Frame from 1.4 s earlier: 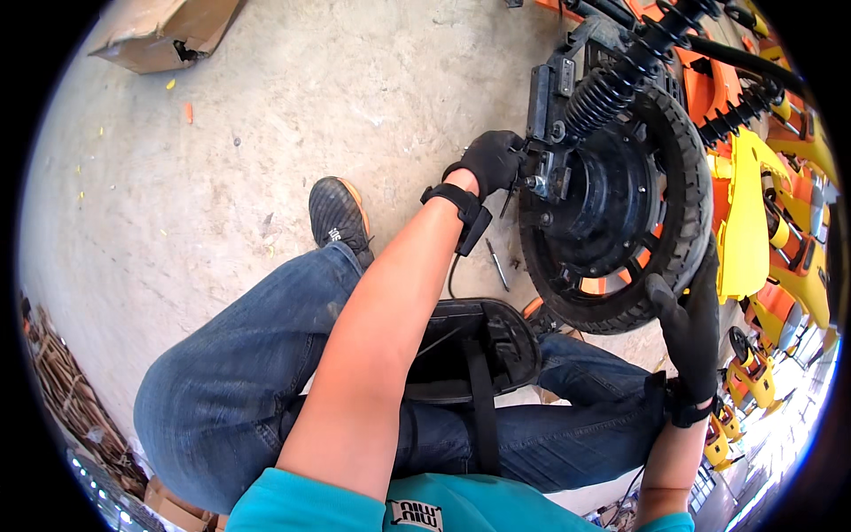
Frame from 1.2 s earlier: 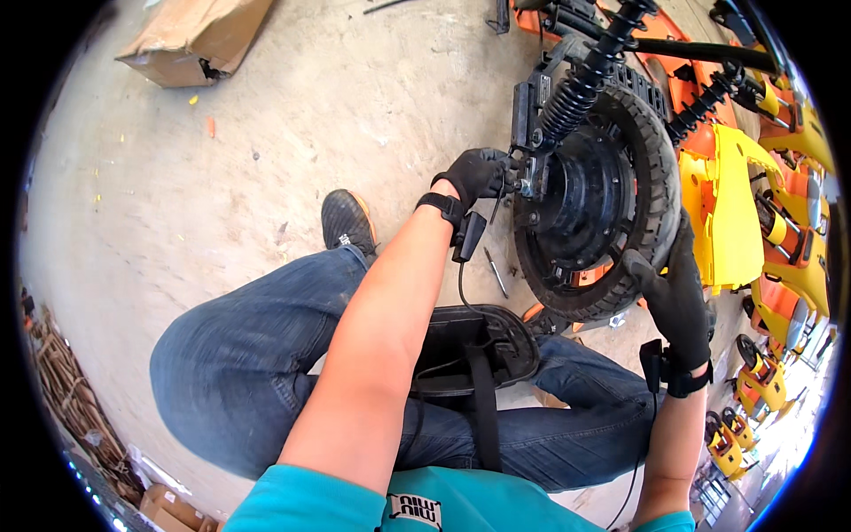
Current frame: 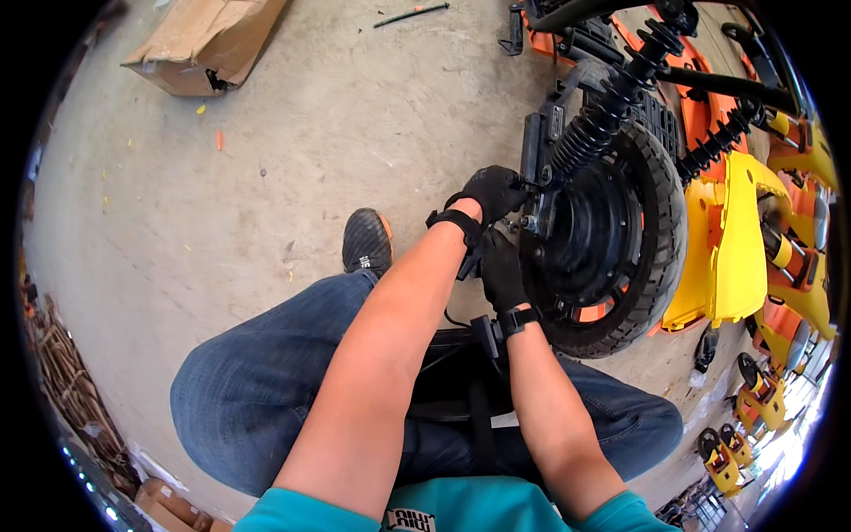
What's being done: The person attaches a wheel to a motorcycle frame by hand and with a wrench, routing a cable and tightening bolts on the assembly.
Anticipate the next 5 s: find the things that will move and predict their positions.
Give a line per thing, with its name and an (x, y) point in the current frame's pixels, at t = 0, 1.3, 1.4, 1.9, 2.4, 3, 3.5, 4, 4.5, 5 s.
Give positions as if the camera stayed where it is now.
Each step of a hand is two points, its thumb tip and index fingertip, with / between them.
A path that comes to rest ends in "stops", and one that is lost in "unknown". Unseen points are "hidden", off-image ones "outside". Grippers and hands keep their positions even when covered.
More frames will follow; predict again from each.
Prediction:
black brake cable: (507, 217) (507, 221) (505, 223) (507, 225) (500, 222) (502, 227) (505, 226) (522, 228) (525, 232) (502, 225)
left hand: (520, 195)/(514, 195) (521, 200)/(512, 201) (519, 200)/(513, 200) (521, 198)/(511, 205) (513, 199)/(512, 205) (516, 200)/(517, 204) (516, 196)/(515, 194) (527, 201)/(530, 199) (530, 208)/(533, 206) (524, 200)/(519, 205)
right hand: (483, 238)/(477, 236) (496, 246)/(483, 244) (496, 246)/(484, 245) (497, 248)/(488, 249) (486, 241)/(479, 247) (487, 244)/(483, 249) (483, 251)/(483, 245) (497, 244)/(493, 248) (497, 257)/(494, 253) (489, 249)/(483, 251)

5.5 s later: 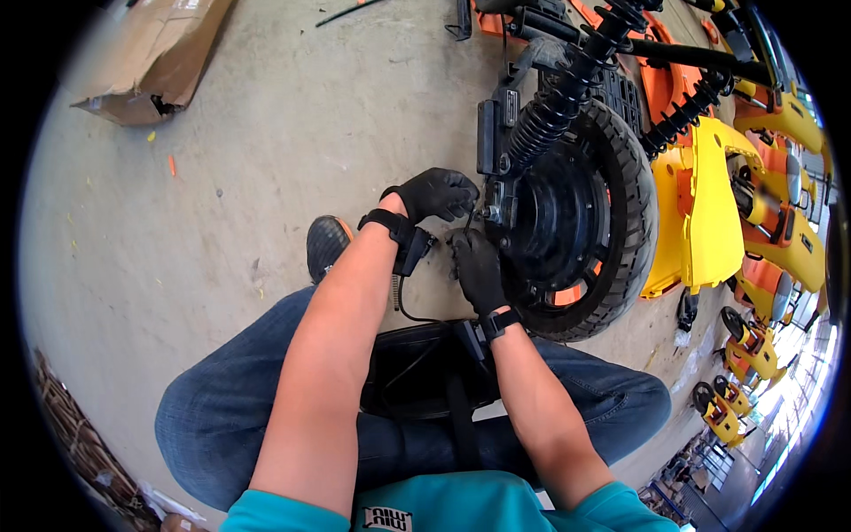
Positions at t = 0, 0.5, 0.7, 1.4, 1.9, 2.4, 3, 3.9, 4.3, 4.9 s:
black brake cable: (471, 215) (470, 215) (464, 215) (472, 220) (471, 166) (472, 207) (476, 165) (467, 180) (480, 187) (470, 157)
left hand: (475, 193)/(477, 198) (481, 195)/(485, 194) (479, 188)/(482, 185) (484, 199)/(479, 201) (474, 178)/(469, 181) (488, 178)/(484, 184) (482, 169)/(477, 168) (470, 187)/(465, 190) (489, 197)/(481, 199) (461, 189)/(460, 188)
right hand: (458, 247)/(453, 243) (458, 241)/(453, 244) (453, 240)/(450, 246) (458, 236)/(455, 243) (457, 230)/(453, 231) (460, 231)/(457, 230) (450, 209)/(449, 209) (459, 252)/(459, 245) (665, 254)/(672, 227) (654, 271)/(673, 244)

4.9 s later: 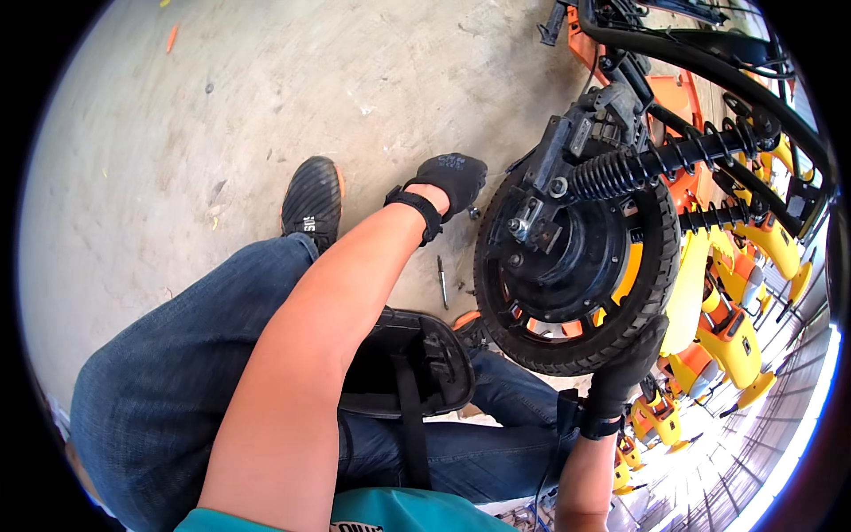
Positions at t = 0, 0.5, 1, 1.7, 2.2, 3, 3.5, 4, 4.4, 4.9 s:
black brake cable: (512, 165) (512, 165) (518, 169) (532, 135) (491, 121) (498, 122) (514, 122) (499, 175) (485, 219) (495, 207)
left hand: (476, 182)/(471, 180) (469, 165)/(463, 162) (503, 188)/(499, 181) (498, 168)/(501, 174) (460, 160)/(462, 161) (467, 98)/(482, 96) (559, 74)/(553, 83) (567, 65)/(567, 70) (592, 75)/(589, 80) (599, 63)/(595, 71)
right hand: (634, 329)/(657, 313) (648, 327)/(651, 306) (643, 331)/(650, 308) (633, 319)/(648, 294) (612, 319)/(646, 292) (613, 319)/(641, 292) (613, 322)/(642, 295) (638, 344)/(663, 314) (463, 246)/(468, 233) (477, 214)/(466, 205)

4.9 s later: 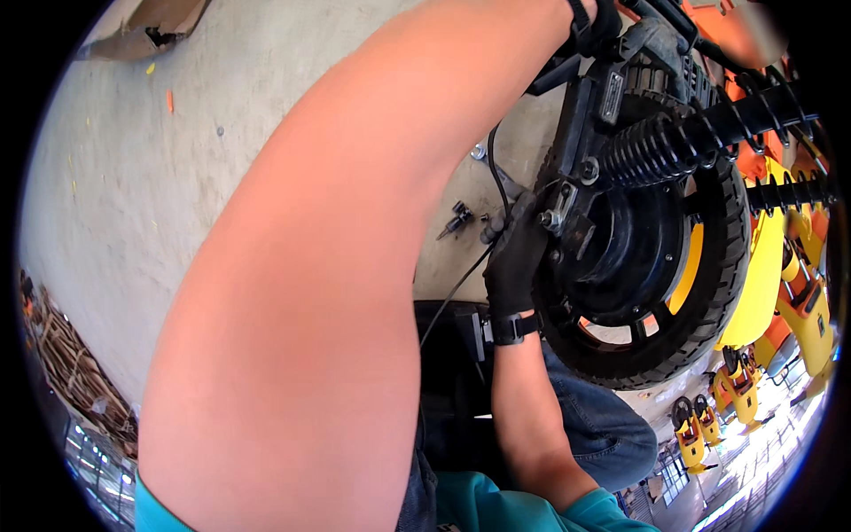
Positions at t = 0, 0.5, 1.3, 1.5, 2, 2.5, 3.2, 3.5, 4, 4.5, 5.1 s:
black brake cable: (543, 188) (543, 159) (534, 112) (540, 109) (530, 98) (529, 100) (549, 167) (564, 156) (527, 93) (521, 88) (526, 94)
left hand: outside/(623, 10) (530, 69)/(526, 65) (511, 135)/(515, 122) (523, 130)/(520, 130) (522, 118)/(527, 131) (526, 115)/(538, 124) (531, 174)/(534, 162) (537, 171)/(541, 161) (514, 107)/(520, 107) (511, 99)/(515, 99) (520, 105)/(526, 106)
right hand: (520, 200)/(510, 190) (518, 149)/(505, 148) (482, 170)/(480, 166) (492, 176)/(482, 173) (522, 161)/(515, 156) (527, 157)/(513, 150) (757, 342)/(764, 310) (712, 349)/(729, 317) (700, 347)/(724, 313) stops

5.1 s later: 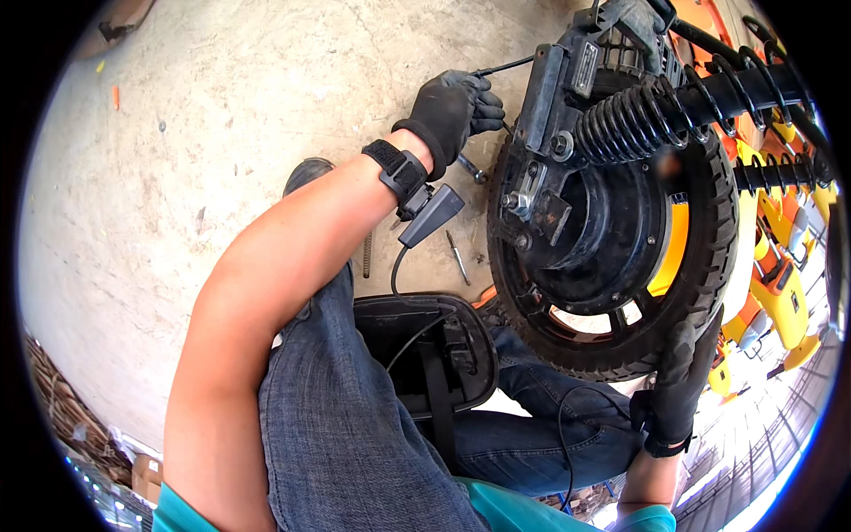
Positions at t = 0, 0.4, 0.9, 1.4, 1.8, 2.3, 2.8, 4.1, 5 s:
black brake cable: (484, 72) (484, 73) (484, 74) (487, 118) (467, 102) (533, 52) (539, 51) (523, 107) (572, 8)
left hand: (478, 82)/(485, 83) (477, 85)/(484, 87) (470, 85)/(482, 90) (513, 102)/(510, 97) (504, 70)/(493, 70) (519, 65)/(511, 56) (513, 68)/(505, 63) (528, 114)/(522, 124) (574, 31)/(567, 37)
right hand: (684, 331)/(706, 293) (700, 337)/(728, 300) (479, 143)/(458, 135) (483, 126)/(475, 117) (495, 119)/(484, 105) (482, 99)/(481, 86) (485, 91)/(477, 79) (484, 154)/(456, 149) (454, 200)/(463, 179)

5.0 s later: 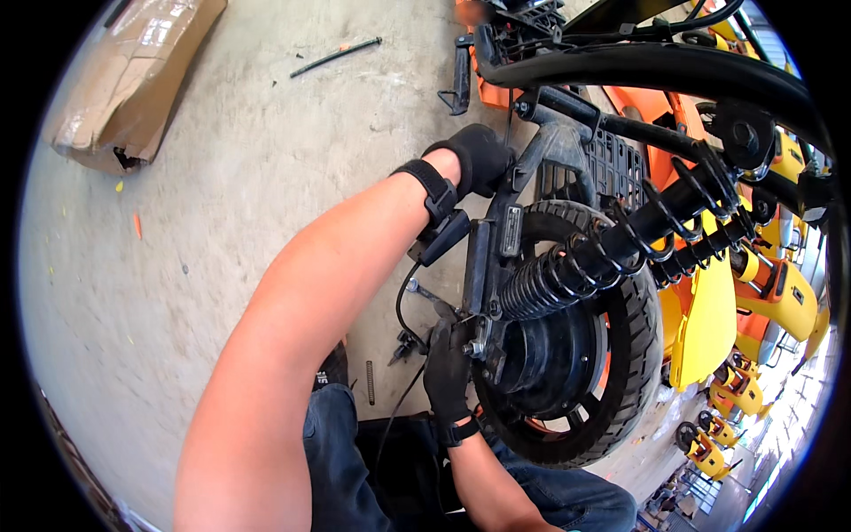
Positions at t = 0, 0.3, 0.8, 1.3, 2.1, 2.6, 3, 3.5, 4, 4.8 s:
black brake cable: (509, 146) (508, 137) (494, 163) (460, 203) (459, 211) (475, 154) (494, 162) (515, 126) (510, 126) (499, 164)
left hand: (513, 170)/(509, 176) (484, 172)/(492, 163) (505, 141)/(487, 151) (468, 115)/(458, 121) (469, 122)/(462, 130) (491, 131)/(477, 144) (523, 138)/(504, 150) (511, 145)/(518, 139) (504, 153)/(500, 156) (503, 221)/(525, 225)
right hand: (436, 339)/(442, 320) (441, 335)/(447, 319) (429, 332)/(439, 310) (435, 324)/(424, 301) (431, 327)/(417, 319) (732, 385)/(714, 375) (630, 192)/(618, 159) (521, 181)/(511, 167) (510, 177)/(502, 169) (528, 172)/(506, 169)

